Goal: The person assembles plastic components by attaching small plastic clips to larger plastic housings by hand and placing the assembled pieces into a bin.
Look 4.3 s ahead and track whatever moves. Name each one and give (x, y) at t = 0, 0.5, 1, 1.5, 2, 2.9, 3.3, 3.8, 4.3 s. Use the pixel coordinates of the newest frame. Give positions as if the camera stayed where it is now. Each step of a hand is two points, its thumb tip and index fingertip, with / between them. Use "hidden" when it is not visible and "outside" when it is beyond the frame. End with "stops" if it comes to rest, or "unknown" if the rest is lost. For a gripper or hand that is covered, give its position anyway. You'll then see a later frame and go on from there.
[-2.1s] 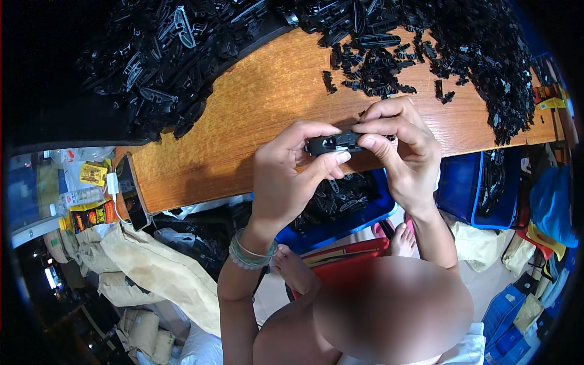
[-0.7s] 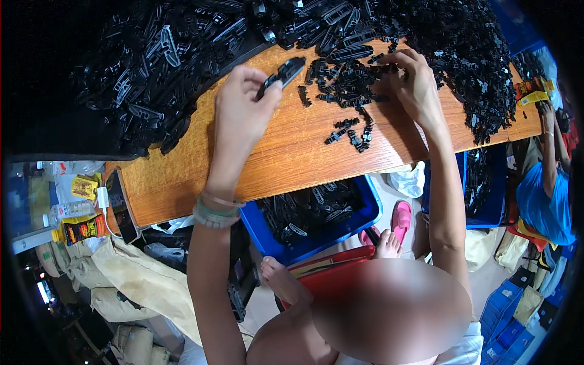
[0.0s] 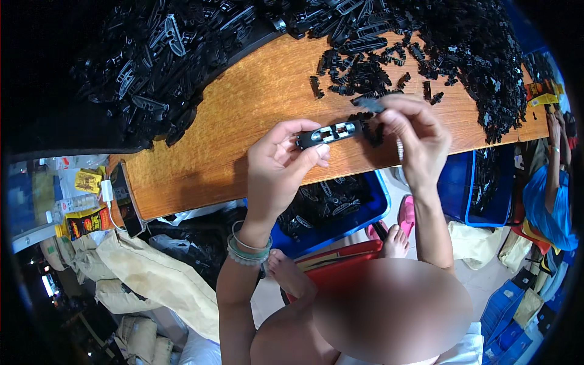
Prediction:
black plastic housing: (328, 134) (329, 137) (341, 144) hidden hidden hidden hidden hidden hidden
black plastic housing: (363, 44) (363, 44) (363, 44) (372, 41) (352, 34) (352, 118) (354, 119) (390, 142) hidden
small black plastic clip: (369, 105) (343, 135) hidden hidden hidden hidden hidden hidden hidden
small black plastic clip: hidden hidden hidden hidden (411, 82) (366, 119) (361, 119) hidden hidden
left hand: (321, 148)/(316, 127) (329, 148)/(327, 127) (341, 154)/(340, 133) (362, 48)/(362, 34) (346, 57)/(334, 35) (361, 131)/(359, 112) (364, 132)/(362, 115) (386, 155)/(393, 130) (347, 34)/(330, 21)
right hand: (384, 113)/(382, 102) (360, 138)/(361, 131) (362, 156)/(359, 130) (389, 165)/(382, 155) (416, 93)/(414, 80) (381, 126)/(382, 114) (381, 126)/(383, 118) (396, 157)/(398, 138) (387, 142)/(383, 132)

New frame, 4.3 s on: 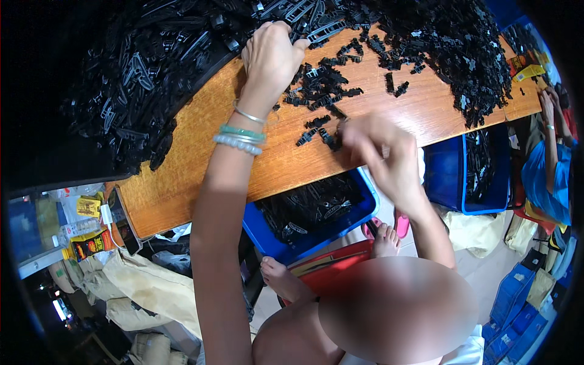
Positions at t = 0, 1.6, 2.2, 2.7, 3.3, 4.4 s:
black plastic housing: (296, 33) (323, 135) hidden hidden hidden hidden
black plastic housing: hidden hidden hidden (282, 92) (295, 121) (306, 153)
small black plastic clip: hidden hidden (315, 44) (303, 88) (318, 117) hidden
left hand: (301, 41)/(284, 31) (320, 140)/(324, 125) (281, 42)/(277, 32) (272, 97)/(269, 79) (292, 130)/(271, 102) (311, 162)/(305, 148)
right hand: (347, 144)/(343, 134) (345, 145)/(343, 126) (333, 46)/(325, 40) (313, 87)/(301, 73) (330, 122)/(325, 107) (327, 160)/(324, 137)

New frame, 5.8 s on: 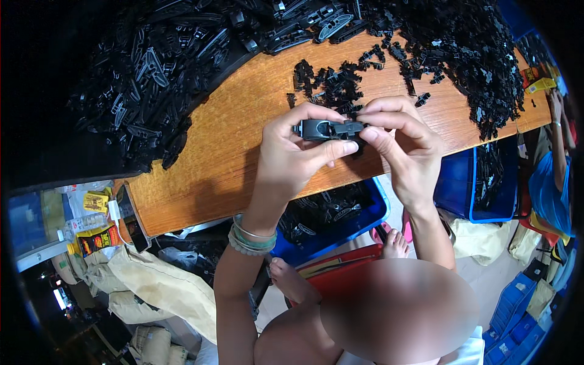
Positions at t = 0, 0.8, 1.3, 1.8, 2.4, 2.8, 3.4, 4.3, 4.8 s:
black plastic housing: (328, 130) (349, 169) hidden hidden hidden hidden hidden hidden hidden
black plastic housing: (287, 41) (287, 41) (297, 37) (320, 124) (322, 151) (324, 153) (345, 155) hidden hidden
small black plastic clip: (422, 99) (422, 99) (421, 101) (384, 127) (341, 144) (341, 148) hidden hidden hidden
large black crate of housings: (130, 89) (130, 89) (130, 89) (130, 89) (130, 89) (130, 89) (130, 89) (149, 73) (145, 65)
left hand: (351, 146)/(341, 122) (334, 104)/(339, 96) (284, 50)/(278, 41) (322, 137)/(317, 112) (331, 159)/(329, 136) (334, 164)/(333, 142) (341, 151)/(340, 142) (83, 171)/(69, 193) (75, 147)/(69, 156)
right hand: (365, 133)/(366, 123) (370, 177)/(365, 165) (431, 108)/(424, 91) (394, 133)/(393, 114) (360, 148)/(360, 140) (361, 151)/(360, 141) (366, 172)/(365, 150) (286, 50)/(293, 43) (277, 56)/(289, 49)

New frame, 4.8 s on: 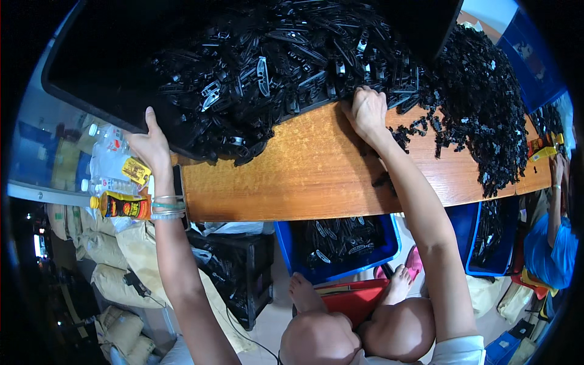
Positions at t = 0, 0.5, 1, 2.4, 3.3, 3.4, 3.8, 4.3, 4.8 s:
black plastic housing: hidden hidden (340, 129) (345, 181) (346, 188) (348, 189) (354, 200) (361, 205) (363, 202)
large black crate of housings: (242, 68) (242, 67) (235, 78) (248, 107) stops
left hand: (149, 108)/(135, 113) (147, 100)/(129, 106) (146, 109)/(135, 118) (285, 188)/(248, 156) (289, 197)/(270, 180) (298, 200)/(288, 184) (339, 206)/(341, 192) (353, 218)/(352, 196) (352, 220)/(351, 194)
right hand: (347, 103)/(357, 100) (353, 100)/(357, 98) (339, 142)/(346, 125) (342, 192)/(341, 163) (346, 194)/(345, 181) (347, 194)/(345, 181) (373, 191)/(354, 205) (382, 194)/(364, 210) (384, 192)/(367, 207)

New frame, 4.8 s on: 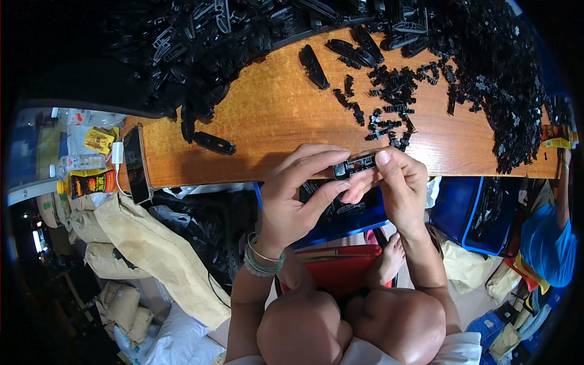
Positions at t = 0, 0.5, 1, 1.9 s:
black plastic housing: (356, 165) (386, 152) (408, 143) (278, 157)
left hand: (340, 188)/(339, 153) outside outside (283, 160)/(279, 147)
right hand: (384, 154)/(361, 172) (408, 144)/(387, 163) (439, 143)/(415, 132) (401, 154)/(395, 140)

